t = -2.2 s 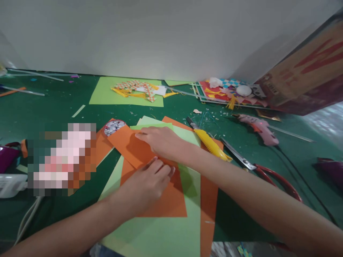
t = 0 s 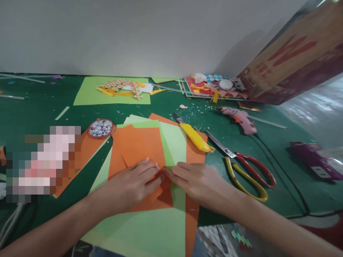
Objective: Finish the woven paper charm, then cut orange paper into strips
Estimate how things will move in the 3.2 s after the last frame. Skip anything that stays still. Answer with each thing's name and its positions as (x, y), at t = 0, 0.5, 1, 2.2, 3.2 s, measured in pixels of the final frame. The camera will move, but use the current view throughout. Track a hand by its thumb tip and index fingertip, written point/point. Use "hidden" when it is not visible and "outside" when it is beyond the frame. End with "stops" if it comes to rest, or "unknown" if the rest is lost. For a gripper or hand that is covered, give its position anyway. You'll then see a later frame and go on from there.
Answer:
narrow orange paper piece: (139, 156) (140, 156) (145, 126) (153, 133) (159, 125)
left hand: (151, 181)/(162, 176) (149, 180)/(162, 177) (134, 110)/(138, 136) (151, 136)/(147, 138) (144, 134)/(125, 144)
right hand: (175, 176)/(167, 174) (191, 189)/(178, 190) (155, 136)/(164, 152) (173, 117)/(160, 131) (159, 131)/(173, 147)

